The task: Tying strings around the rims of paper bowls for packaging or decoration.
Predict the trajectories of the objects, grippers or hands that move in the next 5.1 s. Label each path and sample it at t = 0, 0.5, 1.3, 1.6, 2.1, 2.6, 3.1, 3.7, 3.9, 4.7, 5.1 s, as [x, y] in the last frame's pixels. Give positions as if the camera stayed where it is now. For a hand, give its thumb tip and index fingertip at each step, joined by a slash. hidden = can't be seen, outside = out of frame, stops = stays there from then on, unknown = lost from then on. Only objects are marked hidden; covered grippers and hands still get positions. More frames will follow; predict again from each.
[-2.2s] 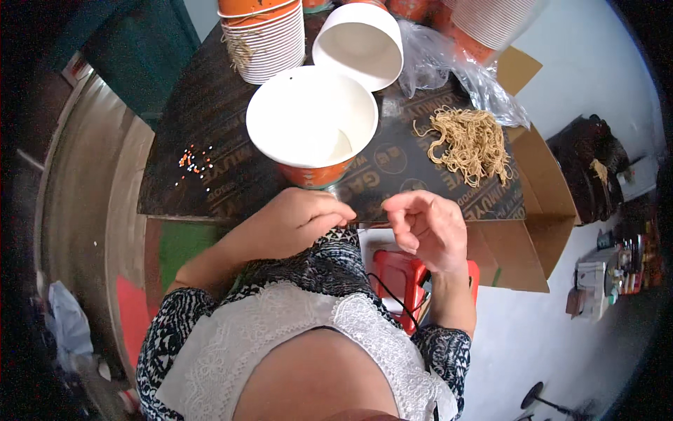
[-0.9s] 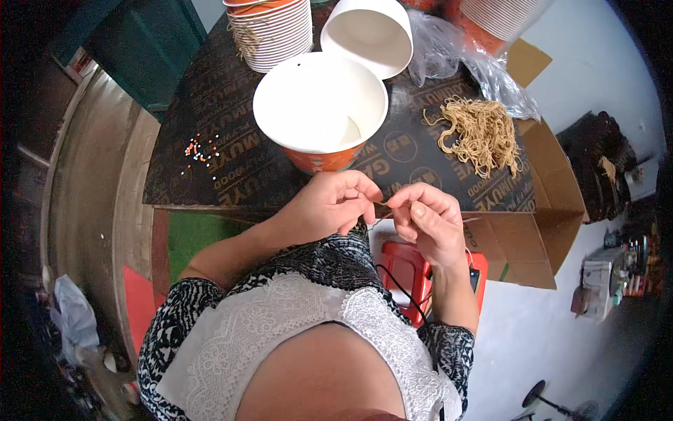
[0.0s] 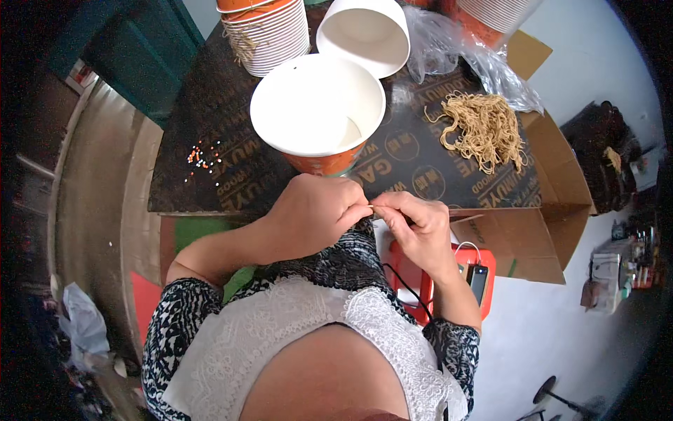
orange paper bowl: [318, 112] [318, 112] [318, 112] [318, 112] [318, 112] [322, 96] [319, 101] [321, 104] [328, 107] [321, 88] [313, 76]
piece of twine: [371, 206] [364, 173] [354, 156] [358, 161] [360, 162] [357, 178] [372, 181] [355, 187] [356, 167] [355, 151] [351, 155]
left hand: [365, 210]/[353, 207] [305, 119]/[301, 123] [335, 129]/[356, 117] [339, 137]/[353, 129] [339, 145]/[348, 128] [341, 169]/[339, 165] [339, 190]/[361, 164] [345, 183]/[339, 177] [336, 142]/[334, 140] [342, 151]/[348, 146] [339, 136]/[326, 139]
right hand: [379, 210]/[377, 203] [376, 189]/[378, 185] [364, 165]/[366, 161] [369, 173]/[371, 170] [367, 175]/[369, 172] [360, 186]/[361, 183] [388, 174]/[377, 174] [360, 188]/[358, 189] [359, 178]/[360, 185] [356, 158]/[356, 164] [354, 168]/[354, 171]

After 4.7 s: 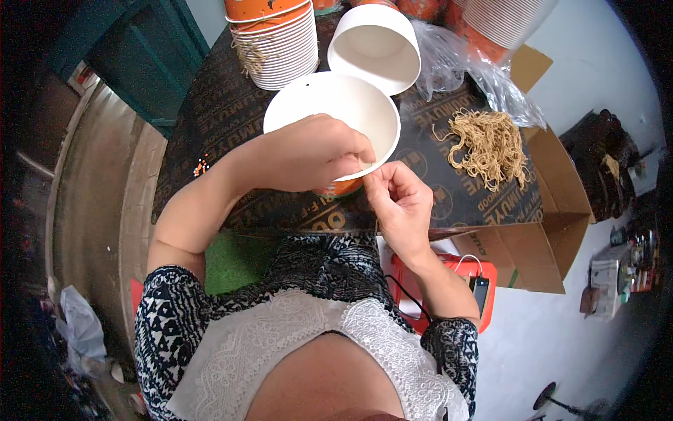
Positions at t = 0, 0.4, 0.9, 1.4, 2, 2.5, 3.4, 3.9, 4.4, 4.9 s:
orange paper bowl: [334, 107] [327, 95] [327, 95] [327, 95] [327, 95] [327, 95] [327, 95] [327, 95] [358, 118] [357, 119]
piece of twine: [366, 171] [362, 175] [374, 180] [387, 156] [390, 138] [383, 143] [372, 147] [378, 148] [377, 166] [383, 165]
left hand: [354, 171]/[359, 166] [351, 157]/[338, 158] [369, 165]/[363, 164] [374, 163]/[371, 161] [372, 160]/[370, 157] [367, 162]/[365, 155] [359, 150]/[354, 148] [353, 132]/[348, 137] [361, 156]/[360, 155] [372, 167]/[364, 164]
right hand: [366, 177]/[367, 183] [364, 187]/[364, 190] [374, 173]/[370, 186] [400, 162]/[390, 160] [387, 163]/[391, 159] [389, 156]/[383, 142] [376, 163]/[379, 155] [379, 179]/[372, 176] [387, 167]/[385, 170] [384, 165]/[377, 172]

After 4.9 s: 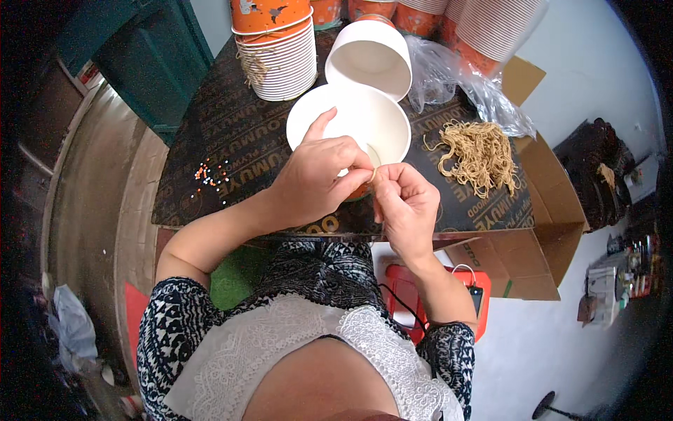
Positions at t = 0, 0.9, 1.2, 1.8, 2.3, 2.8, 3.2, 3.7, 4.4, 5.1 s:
orange paper bowl: [350, 128] [347, 122] [343, 134] [310, 119] [337, 103] stops
piece of twine: [374, 173] [375, 194] [389, 183] [401, 161] [414, 137] [378, 165] [393, 154] [396, 145] [389, 139] [388, 143]
left hand: [364, 175]/[356, 172] [350, 150]/[342, 154] [295, 107]/[310, 102] [343, 168]/[339, 146] [369, 225]/[370, 195] [367, 226]/[366, 223] [360, 211]/[353, 208] [333, 138]/[331, 136] [359, 160]/[366, 153] [364, 165]/[355, 172]
right hand: [376, 173]/[369, 180] [396, 225]/[397, 222] [419, 206]/[418, 201] [440, 210]/[422, 218] [456, 166]/[438, 169] [401, 218]/[408, 187] [375, 214]/[378, 211] [380, 196]/[387, 199] [370, 187]/[379, 190] [372, 188]/[374, 185]

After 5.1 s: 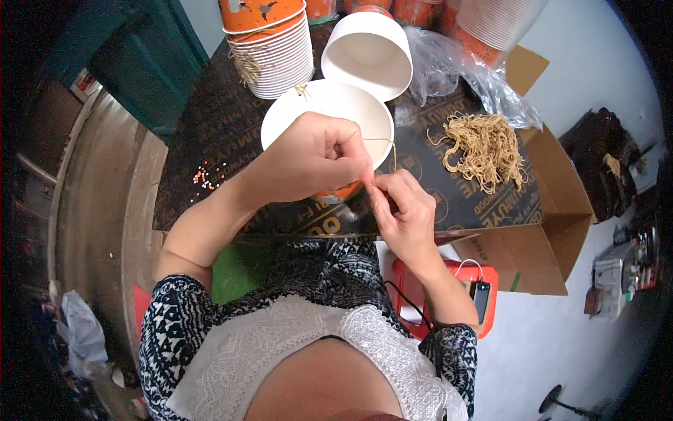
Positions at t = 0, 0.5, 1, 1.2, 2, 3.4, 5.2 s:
piece of twine: [387, 142] [376, 152] [371, 156] [371, 156] [371, 164] [367, 157] [360, 156]
left hand: [361, 168]/[353, 176] [373, 175]/[372, 169] [370, 165]/[368, 164] [370, 162]/[367, 163] [370, 159]/[363, 158] [365, 167]/[365, 159] [350, 155]/[347, 148]
right hand: [372, 189]/[374, 186] [390, 152]/[379, 140] [481, 139]/[463, 136] [483, 146]/[465, 146] [380, 169]/[385, 162] [377, 171]/[380, 161] [377, 177]/[369, 154]

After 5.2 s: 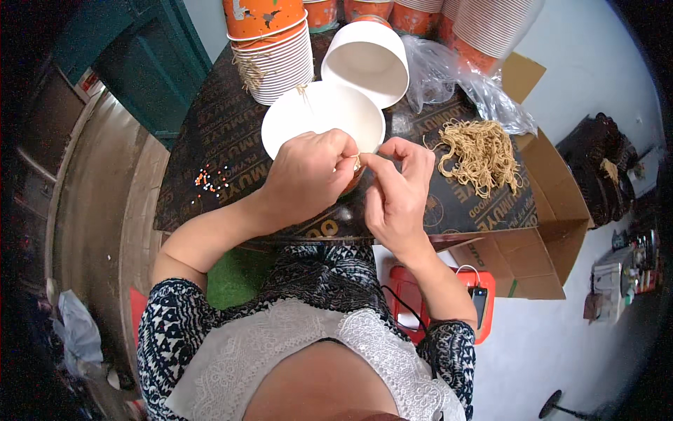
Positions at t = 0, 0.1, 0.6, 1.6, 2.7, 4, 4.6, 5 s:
orange paper bowl: [325, 119] [325, 119] [325, 119] [325, 119] [325, 119] [339, 122] [351, 132] [315, 143]
piece of twine: [359, 160] [359, 158] [361, 160] [362, 160] [354, 123] [353, 134] [397, 150] [318, 214]
left hand: [349, 159]/[346, 152] [350, 160]/[346, 155] [354, 164]/[348, 160] [354, 158]/[351, 157] [339, 160]/[337, 159] [349, 170]/[347, 170] [315, 140]/[308, 139] [268, 109]/[262, 109]
right hand: [375, 181]/[368, 158] [377, 177]/[365, 149] [367, 171]/[363, 159] [368, 170]/[370, 168] [374, 160]/[375, 161] [367, 179]/[370, 177] [388, 186]/[389, 189] [431, 195]/[427, 179]

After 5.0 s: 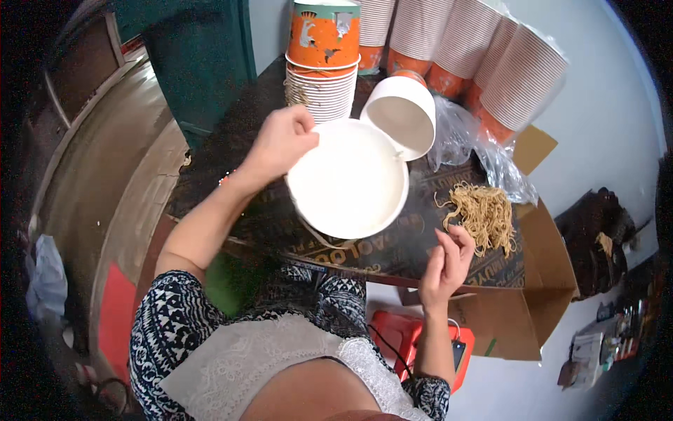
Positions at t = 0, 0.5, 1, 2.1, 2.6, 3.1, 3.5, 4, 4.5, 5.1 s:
orange paper bowl: [347, 180] [228, 22] [317, 10] [328, 45] stops
orange paper bowl: [401, 122] [401, 122] [401, 122] [401, 127] [407, 134] [405, 131] [400, 131] [395, 133] [387, 156] [381, 188]
left hand: [312, 137]/[306, 136] outside [366, 24]/[367, 18] [378, 115]/[377, 101] [371, 105]/[370, 99] [362, 115]/[359, 107] [356, 130]/[352, 124] [354, 132]/[348, 114] [339, 135]/[348, 120] [325, 123]/[334, 116]
right hand: [438, 247]/[437, 232] [438, 242]/[435, 240] [438, 249]/[435, 248] [441, 246]/[437, 246] [440, 246]/[438, 245] [421, 196]/[436, 170] [418, 170]/[430, 150] [414, 174]/[415, 166] [476, 186]/[467, 184] [406, 226]/[406, 209]

